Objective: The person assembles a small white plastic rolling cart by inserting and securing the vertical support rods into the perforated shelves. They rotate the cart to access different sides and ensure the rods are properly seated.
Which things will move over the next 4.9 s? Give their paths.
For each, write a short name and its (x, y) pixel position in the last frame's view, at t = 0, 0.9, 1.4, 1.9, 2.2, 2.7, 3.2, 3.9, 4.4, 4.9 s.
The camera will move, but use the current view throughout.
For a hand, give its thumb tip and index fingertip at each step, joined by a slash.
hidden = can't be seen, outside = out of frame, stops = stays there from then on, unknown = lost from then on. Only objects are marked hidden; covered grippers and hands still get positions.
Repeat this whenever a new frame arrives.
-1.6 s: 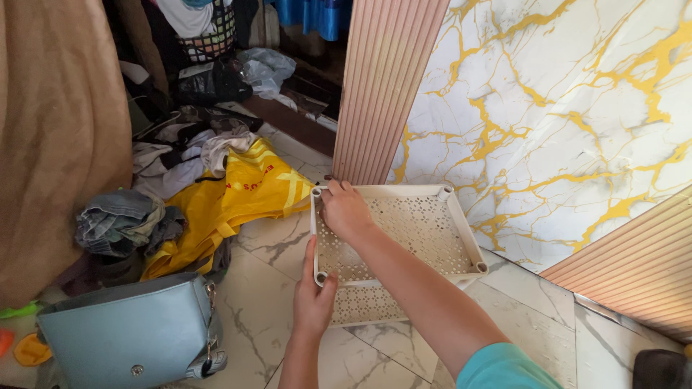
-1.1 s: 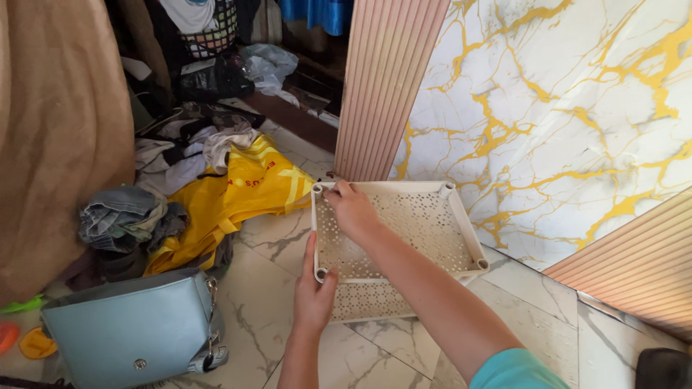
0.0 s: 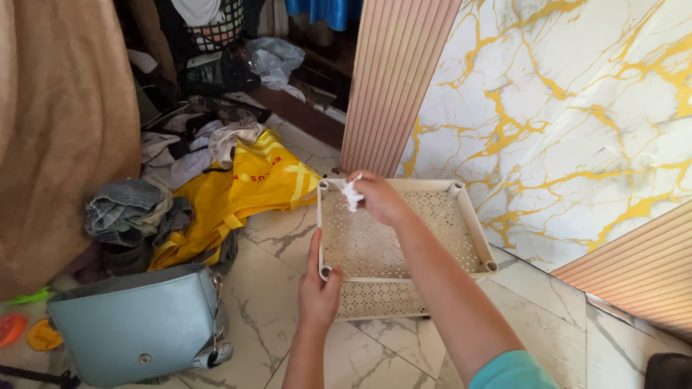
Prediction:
white plastic rolling cart: (403, 237) (405, 236) (403, 237) (403, 237) (401, 236) (400, 239) (400, 240) (391, 241) (390, 244) (396, 252)
crumpled white tissue: (351, 193) (332, 205) (329, 203) (328, 205) (329, 216) (336, 258) (352, 269) (452, 263) (465, 240) (455, 237)
left hand: (338, 271)/(315, 231) (339, 268)/(315, 228) (339, 270)/(317, 228) (338, 271)/(316, 230) (337, 268)/(315, 229) (338, 269)/(315, 231) (345, 264)/(316, 234) (335, 264)/(311, 233) (320, 260)/(310, 240) (351, 275)/(337, 260)
right hand: (353, 187)/(349, 184) (330, 212)/(328, 202) (331, 206)/(325, 199) (333, 208)/(324, 202) (337, 220)/(326, 213) (343, 259)/(332, 256) (353, 277)/(347, 274) (454, 269)/(450, 270) (479, 242)/(465, 226) (460, 245)/(454, 236)

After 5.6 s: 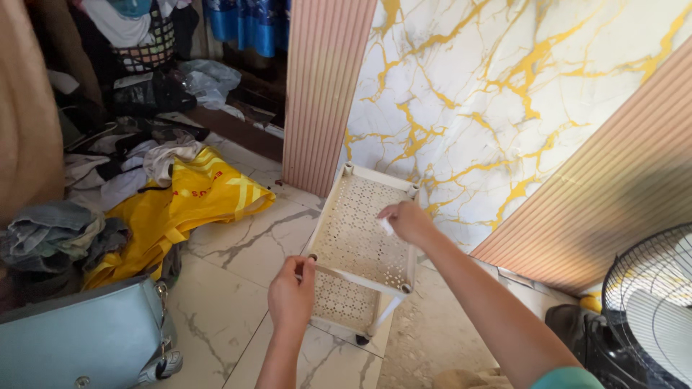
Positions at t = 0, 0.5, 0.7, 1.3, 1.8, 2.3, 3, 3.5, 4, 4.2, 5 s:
white plastic rolling cart: (362, 240) (363, 242) (363, 240) (359, 242) (352, 257) stops
crumpled white tissue: (386, 225) (346, 249) (332, 259) (353, 254) (382, 266) (350, 239) (311, 207) (314, 200) hidden hidden hidden
left hand: (313, 262)/(309, 263) (313, 262)/(308, 254) (313, 263)/(310, 255) (313, 266)/(301, 247) (319, 267)/(302, 250) (315, 270)/(293, 251) (322, 281)/(301, 252) stops
right hand: (393, 219)/(382, 219) (342, 254)/(338, 250) (331, 265)/(324, 261) (349, 262)/(344, 256) (390, 271)/(372, 263) (337, 296)/(330, 289) (312, 210)/(311, 204) (311, 206)/(305, 201) (310, 208)/(303, 205) (309, 209)/(301, 203) (309, 214)/(304, 208)

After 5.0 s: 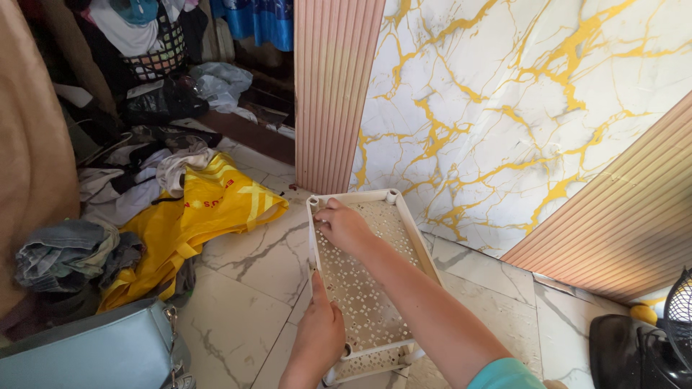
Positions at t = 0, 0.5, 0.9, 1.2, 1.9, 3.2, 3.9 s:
crumpled white tissue: hidden (335, 211) (339, 205) (324, 213) (317, 207) (342, 209) hidden
right hand: (323, 227)/(318, 221) (339, 207)/(331, 208) (346, 203)/(338, 200) (327, 216)/(320, 209) (322, 224)/(316, 217) (345, 200)/(339, 202) (328, 215)/(322, 209)

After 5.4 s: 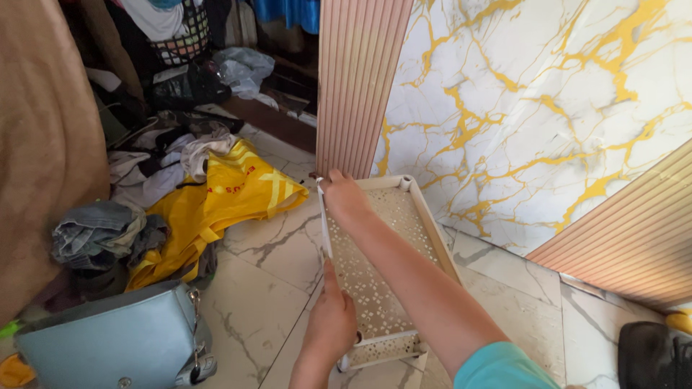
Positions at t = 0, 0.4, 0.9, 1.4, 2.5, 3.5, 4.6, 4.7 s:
crumpled white tissue: (321, 182) (329, 191) (337, 175) (352, 172) (330, 184) (337, 192) (328, 185) (329, 187)
right hand: (328, 194)/(324, 188) (330, 196)/(326, 188) (337, 178)/(334, 180) (354, 164)/(353, 166) (331, 184)/(327, 179) stops

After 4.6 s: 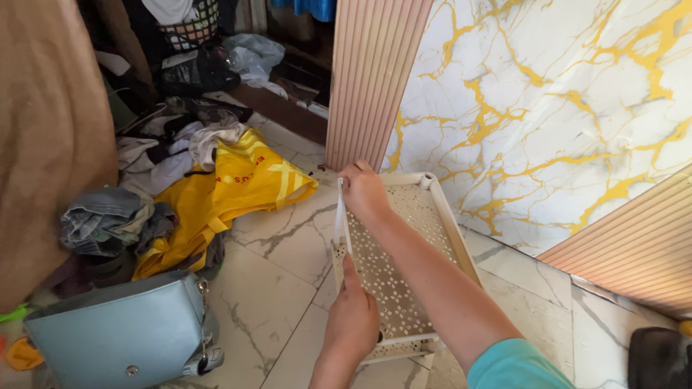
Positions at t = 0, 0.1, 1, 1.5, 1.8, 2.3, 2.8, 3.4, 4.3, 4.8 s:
white plastic rolling cart: (403, 261) (402, 265) (395, 259) (388, 249) stops
crumpled white tissue: (343, 182) (344, 184) (406, 138) (406, 170) (406, 171) (404, 169) hidden hidden hidden (410, 164)
left hand: (365, 298)/(340, 260) (365, 298)/(340, 259) (357, 291)/(334, 256) (350, 285)/(327, 252) stops
right hand: (346, 181)/(343, 180) (347, 179)/(343, 178) (411, 134)/(405, 126) (412, 164)/(410, 163) (410, 166)/(409, 164) (412, 162)/(407, 160) (410, 162)/(412, 160) (408, 167)/(409, 163) (410, 162)/(415, 159) (413, 161)/(407, 156)

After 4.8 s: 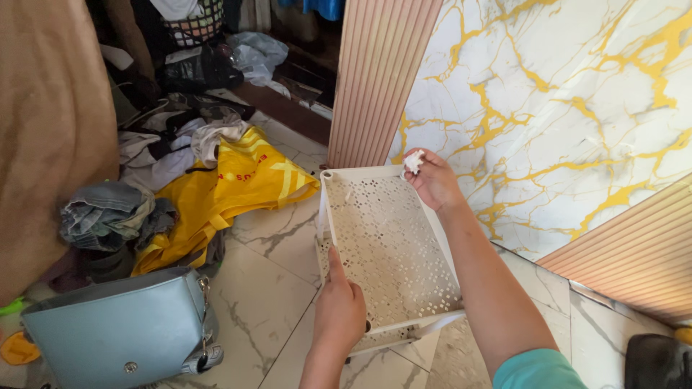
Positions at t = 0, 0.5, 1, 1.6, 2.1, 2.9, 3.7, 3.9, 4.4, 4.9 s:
crumpled white tissue: (413, 162) (419, 160) hidden hidden hidden (375, 179) (341, 184) (344, 186) (352, 197) (346, 211)
right hand: (416, 160)/(410, 154) (433, 155)/(423, 150) (402, 176)/(400, 170) (399, 182)/(398, 177) (386, 181)/(383, 172) (384, 178)/(378, 179) (347, 192)/(340, 181) (350, 188)/(345, 185) (347, 204)/(342, 197) (348, 216)/(343, 211)

